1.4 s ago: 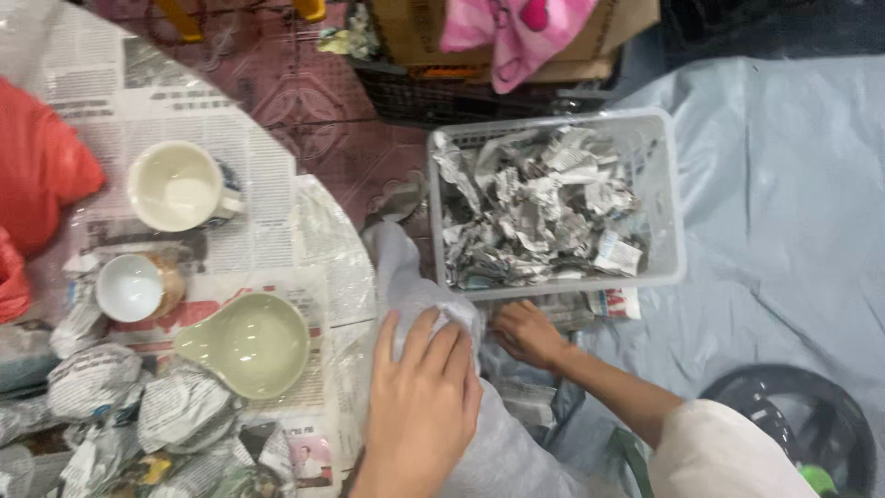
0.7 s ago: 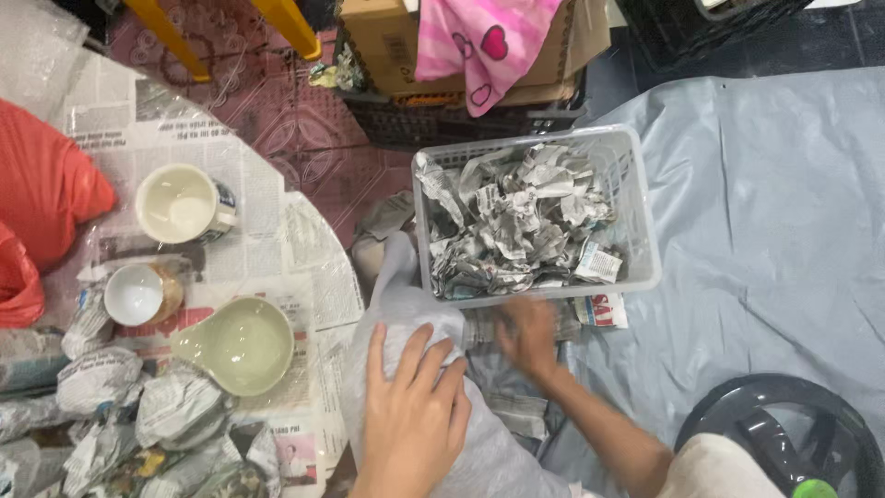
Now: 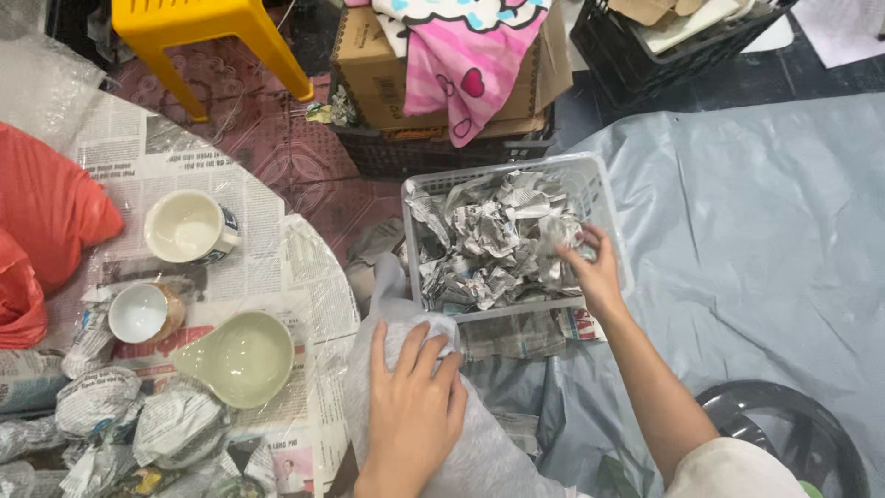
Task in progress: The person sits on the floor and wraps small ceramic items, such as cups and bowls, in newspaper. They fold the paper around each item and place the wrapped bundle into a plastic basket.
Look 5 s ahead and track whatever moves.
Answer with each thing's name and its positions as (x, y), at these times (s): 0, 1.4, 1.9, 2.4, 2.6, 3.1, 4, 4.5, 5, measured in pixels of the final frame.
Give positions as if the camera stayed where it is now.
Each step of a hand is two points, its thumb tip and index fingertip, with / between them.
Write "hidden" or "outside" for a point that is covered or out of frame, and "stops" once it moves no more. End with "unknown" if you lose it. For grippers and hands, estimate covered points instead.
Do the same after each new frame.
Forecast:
newspaper sheet with blue headline: (564, 235) outside outside outside outside outside outside outside outside
left hand: (459, 380)/(456, 358) outside outside outside outside outside outside outside outside
right hand: (561, 253)/(585, 228) outside outside outside outside/(263, 495) outside outside outside outside

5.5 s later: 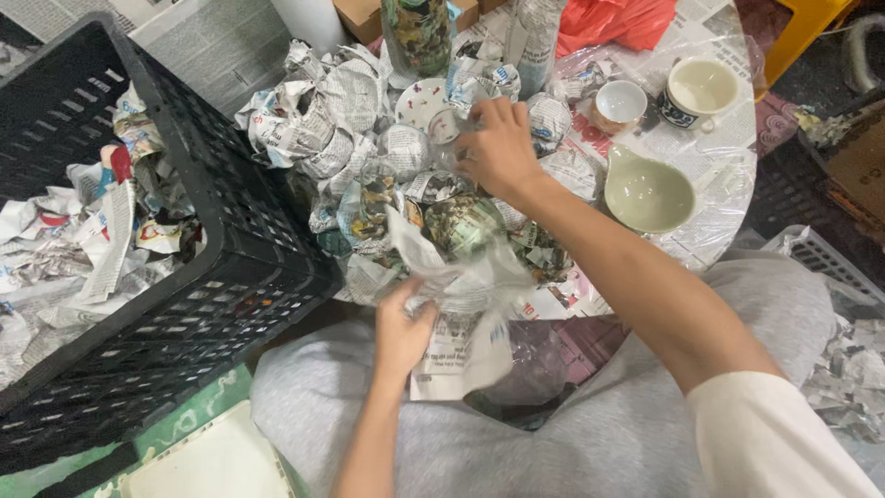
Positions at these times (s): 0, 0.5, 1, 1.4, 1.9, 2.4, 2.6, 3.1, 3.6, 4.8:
newspaper sheet with blue headline: (459, 304) (454, 317) (474, 371) (458, 316) (490, 329) (484, 322) (520, 356) (534, 366) (573, 411) (539, 419)
clear drinking glass: (451, 138) (538, 229) (487, 352) (502, 311) (518, 312) (508, 327) (507, 331) (514, 341) (524, 356) (505, 365)
left hand: (429, 303)/(428, 279) (465, 313)/(442, 291) (454, 300)/(444, 269) (404, 272)/(452, 255) (468, 310)/(506, 309) (439, 303)/(472, 279) (481, 330)/(495, 288) (514, 386)/(499, 295) (507, 406)/(498, 295) (490, 402)/(499, 306)
right hand: (465, 170)/(460, 154) (533, 278)/(548, 258) (494, 385)/(489, 336) (485, 336)/(491, 259) (490, 318)/(504, 265) (487, 330)/(500, 291) (489, 327)/(505, 308) (507, 317)/(519, 284) (525, 313)/(517, 296) (547, 330)/(529, 312)

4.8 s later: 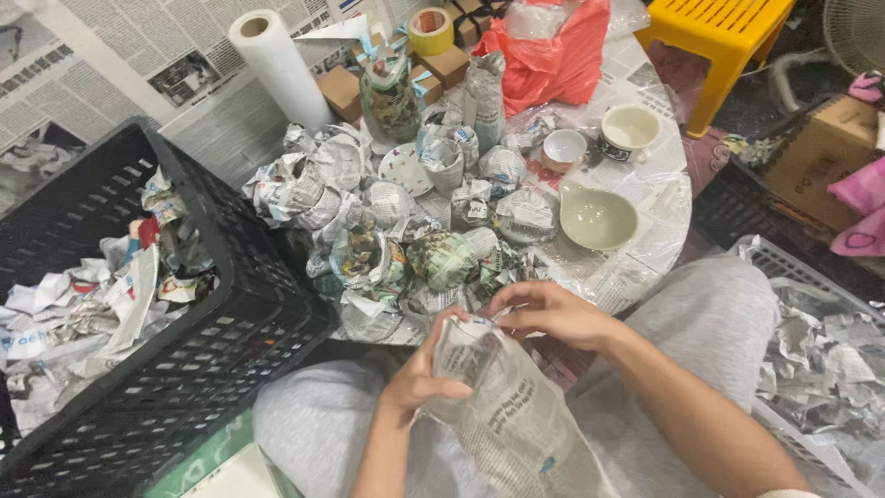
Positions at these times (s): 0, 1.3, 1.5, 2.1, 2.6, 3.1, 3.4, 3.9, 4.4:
newspaper sheet with blue headline: (509, 408) (453, 369) (455, 367) (466, 387) (481, 382) (474, 397) (473, 389) (465, 380) (470, 370)
left hand: (463, 397)/(465, 316) (448, 348)/(453, 326) (445, 347)/(451, 325) (470, 354)/(479, 328) (494, 355)/(507, 327) (480, 325)/(488, 298) (474, 344)/(482, 313) (506, 344)/(519, 324) (520, 364)/(535, 352)
right hand: (505, 327)/(490, 316) (494, 326)/(490, 314) (501, 324)/(495, 314) (494, 320)/(499, 308) (499, 312)/(512, 296) (482, 331)/(482, 314) (484, 343)/(482, 324) (479, 334)/(485, 320) (488, 325)/(497, 325)

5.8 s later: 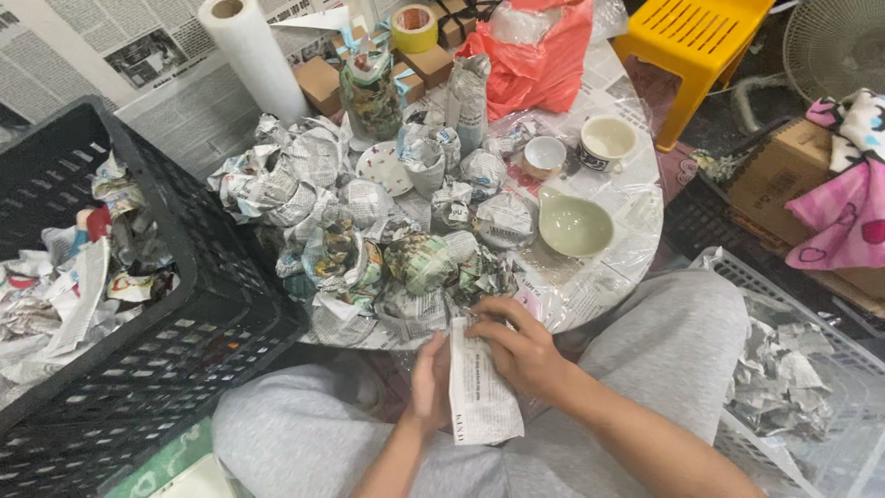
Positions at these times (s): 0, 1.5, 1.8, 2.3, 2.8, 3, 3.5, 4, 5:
newspaper sheet with blue headline: (480, 385) (471, 370) (473, 373) (480, 390) (463, 376) (460, 372) (463, 353) (464, 350) (466, 294)
left hand: (437, 340)/(476, 333) (487, 359)/(451, 305) (481, 352)/(457, 318) (483, 360)/(465, 331) (442, 326)/(460, 315) (440, 327)/(462, 320) (449, 327)/(474, 346) (450, 328)/(479, 340) (434, 268)/(454, 264)
right hand: (489, 336)/(474, 330) (481, 324)/(482, 314) (477, 327)/(484, 314) (463, 328)/(479, 340) (453, 399)/(438, 366) (454, 410)/(444, 389) (449, 424)/(438, 403) (459, 423)/(442, 407) (471, 291)/(474, 285)

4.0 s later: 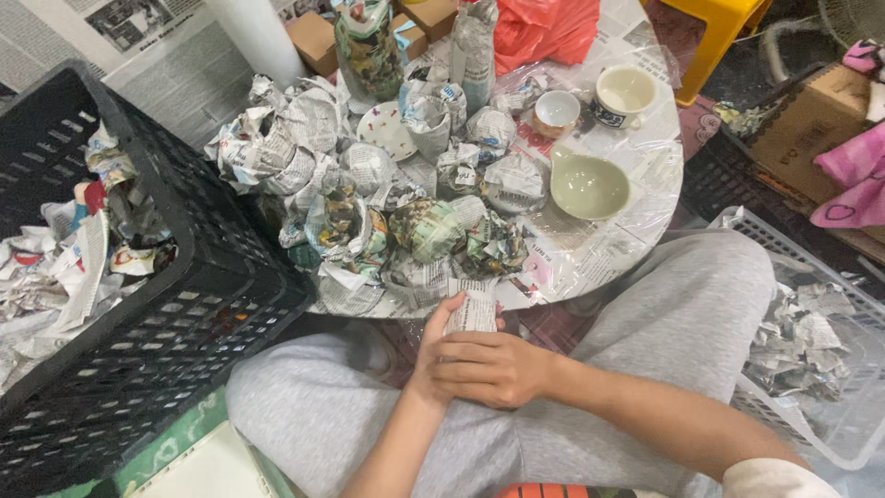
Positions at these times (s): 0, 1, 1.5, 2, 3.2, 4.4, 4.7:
newspaper sheet with blue headline: (472, 318) (472, 264) (408, 139) (396, 154) (379, 167) (413, 147) (413, 147)
left hand: (456, 296)/(487, 308) (438, 234)/(460, 230) (424, 169)/(395, 108) (403, 165)/(383, 142) (361, 140)/(354, 138) (401, 142)/(401, 131) (405, 145)/(413, 141)
right hand: (465, 392)/(448, 377) (476, 258)/(479, 252) (386, 90)/(395, 86) (367, 115)/(366, 93) (373, 160)/(370, 124) (658, 253)/(667, 228) (662, 264)/(676, 244)

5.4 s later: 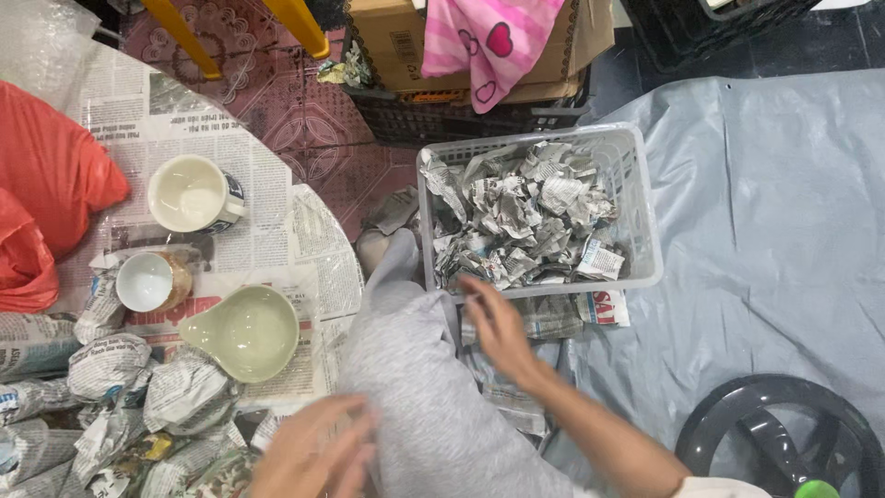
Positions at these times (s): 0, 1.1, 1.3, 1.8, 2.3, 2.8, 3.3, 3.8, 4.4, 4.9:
newspaper sheet with teal panel and photo: hidden (525, 252) (509, 295) (496, 288) (481, 277) (343, 395) outside (146, 479) outside outside
left hand: (400, 433)/(412, 410) (474, 382)/(450, 325) (513, 344)/(465, 285) (485, 262)/(464, 232) (457, 302)/(426, 246) (270, 412)/(294, 389) outside outside outside outside
right hand: (469, 302)/(461, 278) (542, 257)/(541, 245) (533, 291)/(546, 286) (525, 295)/(521, 273) (552, 284)/(553, 264) (408, 362)/(353, 312) (232, 442)/(212, 441) (67, 431)/(90, 428) (117, 491)/(109, 464) (98, 497)/(65, 470)

